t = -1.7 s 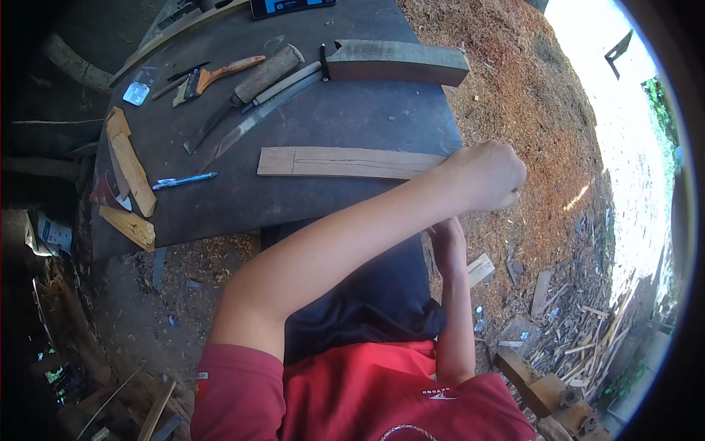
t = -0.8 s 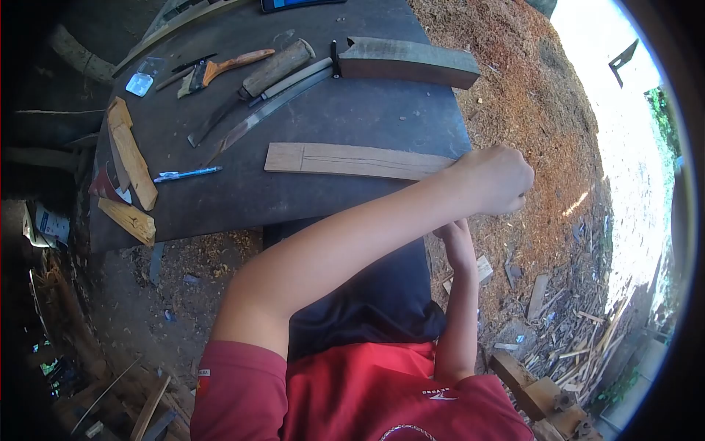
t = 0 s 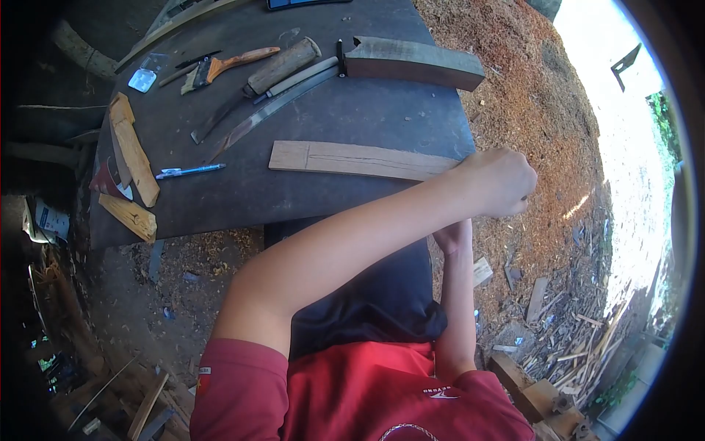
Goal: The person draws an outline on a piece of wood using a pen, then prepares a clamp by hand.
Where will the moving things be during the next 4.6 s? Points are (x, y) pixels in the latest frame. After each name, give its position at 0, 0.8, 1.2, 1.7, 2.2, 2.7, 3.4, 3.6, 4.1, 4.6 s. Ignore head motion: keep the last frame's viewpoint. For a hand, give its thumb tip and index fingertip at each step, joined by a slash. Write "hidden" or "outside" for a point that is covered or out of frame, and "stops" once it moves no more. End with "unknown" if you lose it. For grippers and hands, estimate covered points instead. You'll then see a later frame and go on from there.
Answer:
right hand: (460, 191)/(439, 181) (466, 221)/(458, 214) (434, 219)/(434, 208) (442, 204)/(430, 189) (468, 197)/(455, 182) (459, 231)/(447, 221) (451, 212)/(441, 204) (450, 213)/(440, 205) (439, 211)/(433, 213) (458, 203)/(433, 197)

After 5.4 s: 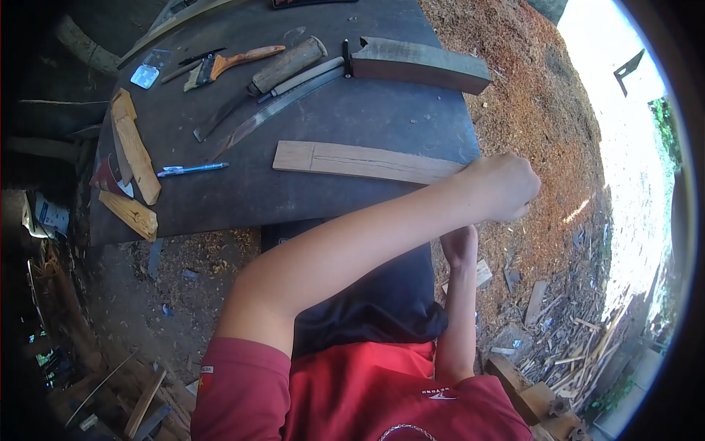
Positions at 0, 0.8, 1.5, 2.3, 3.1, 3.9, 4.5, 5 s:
right hand: (465, 211)/(452, 197) (437, 217)/(436, 215) (461, 200)/(439, 184) (453, 224)/(450, 209) (440, 223)/(441, 211) (461, 195)/(439, 182) (455, 225)/(454, 212) (439, 225)/(438, 211)

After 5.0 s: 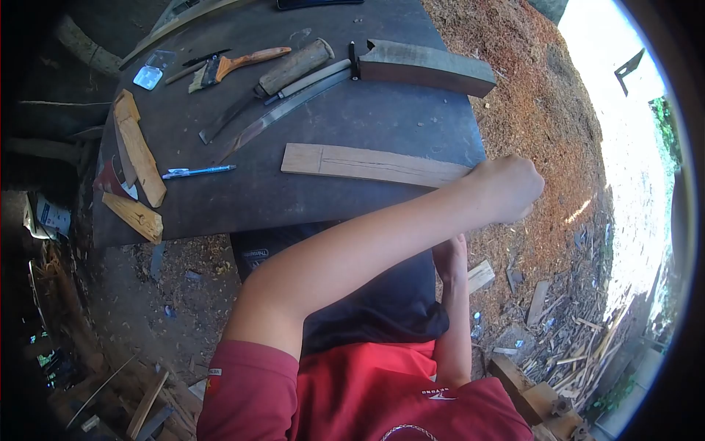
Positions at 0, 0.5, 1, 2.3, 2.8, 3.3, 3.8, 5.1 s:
right hand: (444, 226)/(443, 213) (435, 207)/(433, 196) (445, 204)/(430, 196) (458, 225)/(453, 218) (439, 214)/(435, 204) (461, 199)/(441, 188) (474, 214)/(464, 200) (483, 200)/(465, 182)

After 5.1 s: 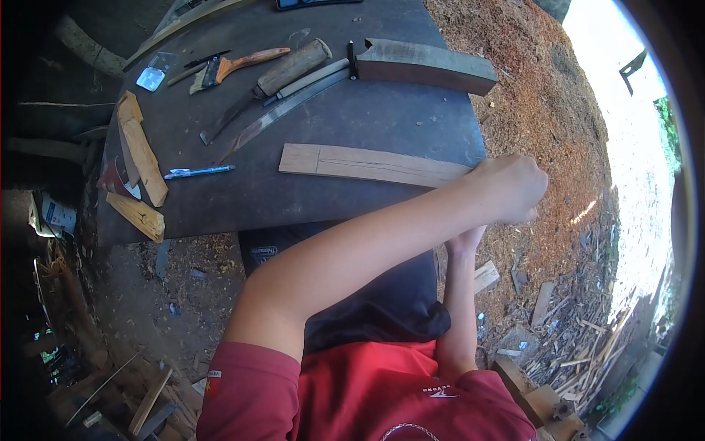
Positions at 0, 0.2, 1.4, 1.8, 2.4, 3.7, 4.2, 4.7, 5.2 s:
right hand: (486, 200)/(468, 181) (488, 218)/(471, 200) (471, 212)/(459, 202) (466, 225)/(462, 223) (437, 212)/(431, 205) (446, 223)/(433, 223) (459, 193)/(435, 184) (482, 213)/(467, 198) (452, 224)/(441, 228)

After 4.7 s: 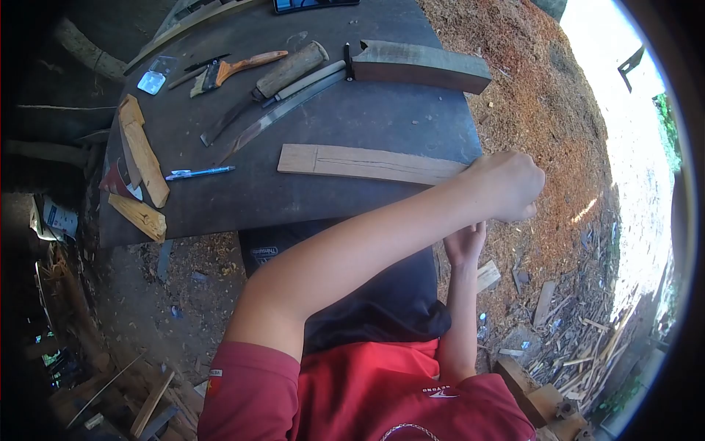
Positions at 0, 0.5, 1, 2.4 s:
right hand: (481, 212)/(465, 197) (451, 223)/(440, 227) (461, 191)/(437, 181) (462, 195)/(438, 182)

